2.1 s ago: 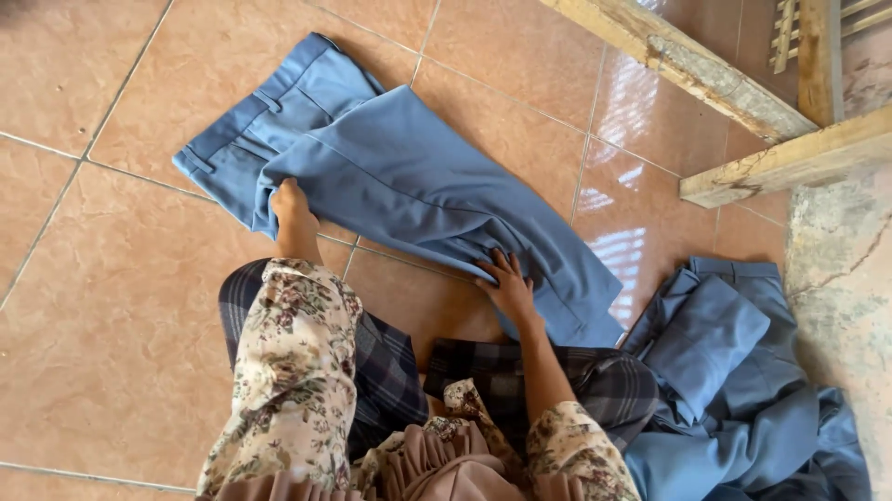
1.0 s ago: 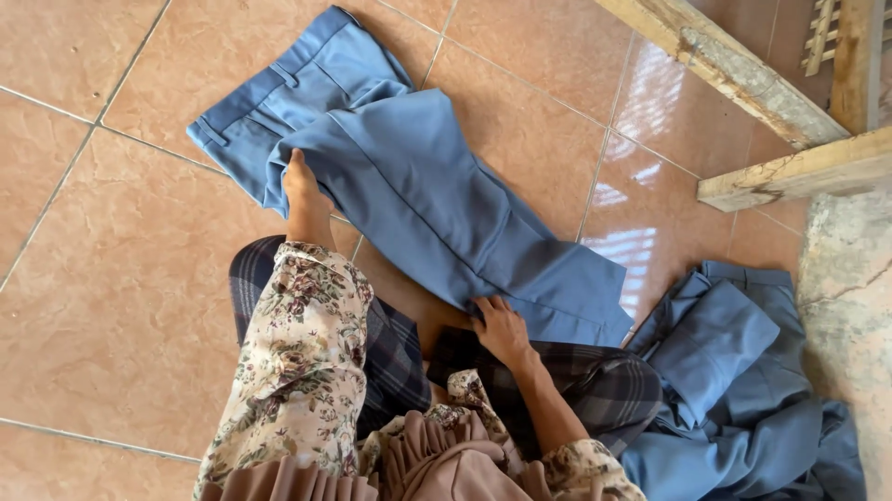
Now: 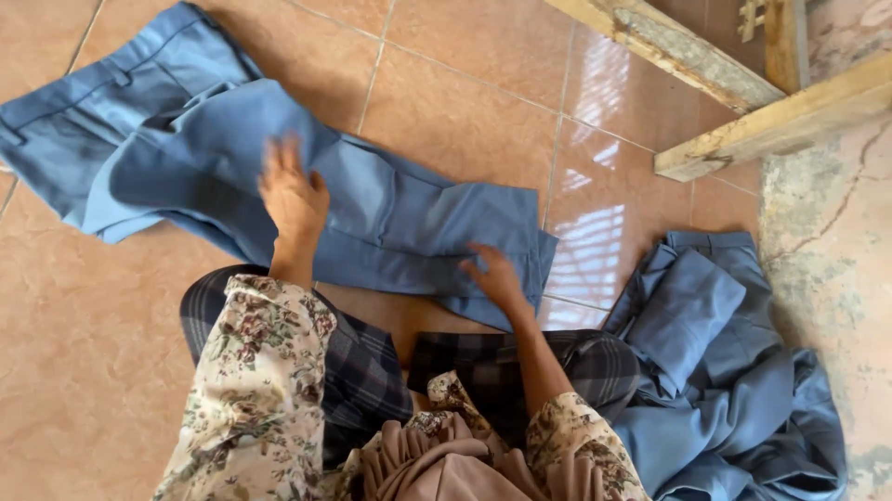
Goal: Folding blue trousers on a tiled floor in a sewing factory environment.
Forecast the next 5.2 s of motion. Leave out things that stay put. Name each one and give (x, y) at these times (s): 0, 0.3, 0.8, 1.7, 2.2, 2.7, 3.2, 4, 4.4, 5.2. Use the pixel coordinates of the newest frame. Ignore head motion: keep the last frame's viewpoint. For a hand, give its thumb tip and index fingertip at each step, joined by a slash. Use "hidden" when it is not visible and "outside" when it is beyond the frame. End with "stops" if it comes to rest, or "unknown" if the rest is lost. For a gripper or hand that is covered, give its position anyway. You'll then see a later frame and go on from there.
blue trousers: (279, 188) (293, 182) (288, 183) (282, 199) (281, 201) (294, 197) (316, 192) (316, 193) (316, 192) (284, 190)
left hand: (315, 178)/(285, 141) (365, 238)/(371, 215) (375, 229)/(367, 202) (382, 183)/(386, 166) (372, 166)/(363, 163) (401, 195)/(395, 166) (467, 235)/(470, 215) (467, 264)/(470, 238) (375, 214)/(352, 192) (387, 232)/(371, 206)
right hand: (464, 266)/(470, 245) (521, 251)/(546, 244) (547, 281)/(559, 272) (531, 287)/(545, 282) (529, 290)/(545, 283) (539, 277)/(548, 282) (519, 255)/(540, 236) (514, 258)/(528, 242) (512, 260)/(527, 242) (520, 267)/(552, 272)

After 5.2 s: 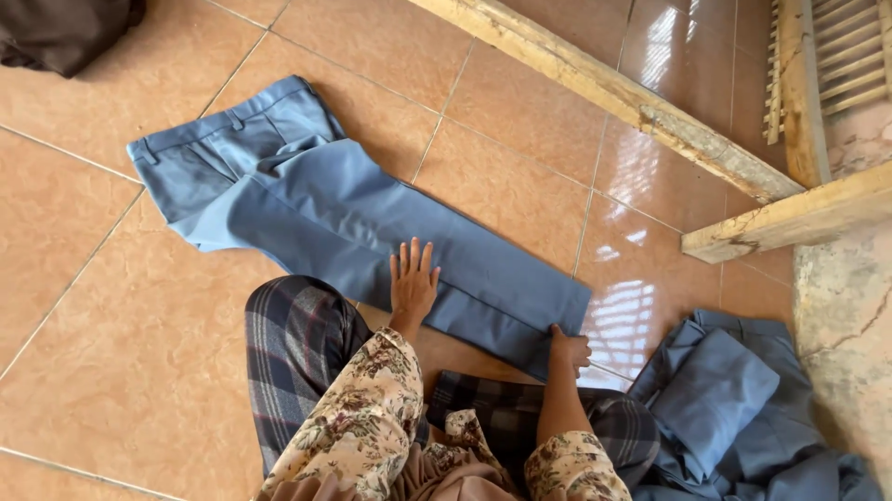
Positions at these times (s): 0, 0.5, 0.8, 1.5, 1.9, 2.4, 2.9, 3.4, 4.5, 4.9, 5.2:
blue trousers: (355, 223) (374, 232) (418, 257) (376, 233) (361, 229) (373, 218) (379, 225) (375, 237) (488, 258) (463, 257) (453, 254)
left hand: (436, 268)/(427, 243) (463, 283)/(452, 261) (529, 337)/(524, 316) (402, 236)/(420, 246) (395, 253)/(385, 243) (420, 254)/(417, 224) (434, 260)/(432, 238) (442, 274)/(440, 251) (524, 315)/(523, 294) (405, 225)/(398, 238) (393, 240)/(386, 231)
right hand: (554, 325)/(586, 336) (626, 308)/(627, 310) (707, 366)/(691, 347) (476, 255)/(478, 241) (529, 304)/(541, 308) (532, 303)/(546, 297) (525, 301)/(541, 291) (521, 301)/(536, 289) (602, 261)/(618, 245) (478, 265)/(490, 243) (483, 313)/(499, 295)

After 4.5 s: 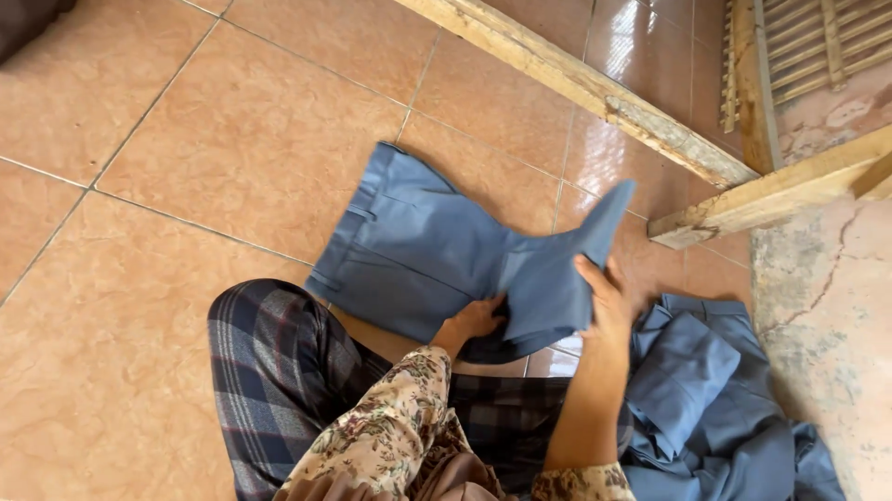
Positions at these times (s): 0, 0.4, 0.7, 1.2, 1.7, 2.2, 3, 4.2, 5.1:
blue trousers: (463, 262) (437, 260) (427, 258) (432, 258) (434, 254) (401, 240) (442, 251) (431, 263) (430, 262)
left hand: (502, 315)/(500, 293) (375, 229)/(369, 243) (363, 246)/(356, 236) (367, 281)/(331, 257) (398, 244)/(372, 250) (460, 222)/(431, 192) (386, 238)/(371, 227) (328, 290)/(320, 300) (355, 252)/(344, 248)
right hand: (578, 264)/(593, 246) (453, 272)/(464, 248) (460, 318)/(476, 298) (436, 356)/(470, 310) (451, 348)/(470, 305) (456, 340)/(454, 331) (504, 321)/(514, 311) (468, 364)/(479, 360) (502, 301)/(499, 306)

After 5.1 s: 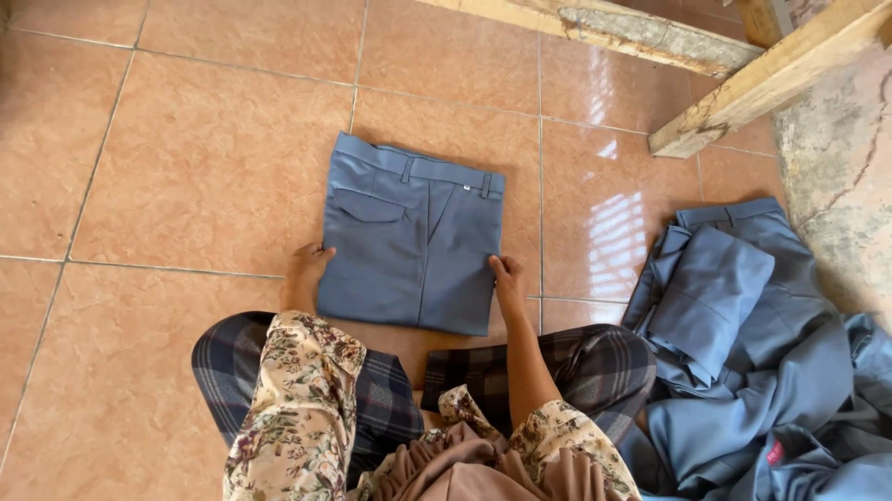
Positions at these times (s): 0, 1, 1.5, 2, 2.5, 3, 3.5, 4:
blue trousers: (411, 237) (420, 235) (420, 235) (420, 240) (402, 249) (368, 246) (36, 316) (126, 393)
left hand: (334, 248)/(324, 246) (357, 213)/(334, 199) (377, 246)/(362, 223) (448, 301)/(449, 317) (435, 306)/(412, 317) (333, 287)/(320, 272) outside (184, 488)/(151, 500)
right hand: (490, 257)/(490, 263) (486, 229)/(502, 218) (447, 261)/(466, 237) (484, 286)/(512, 265) (466, 282)/(475, 281) (488, 204)/(489, 205) (163, 181)/(196, 167) (234, 312)/(222, 282)

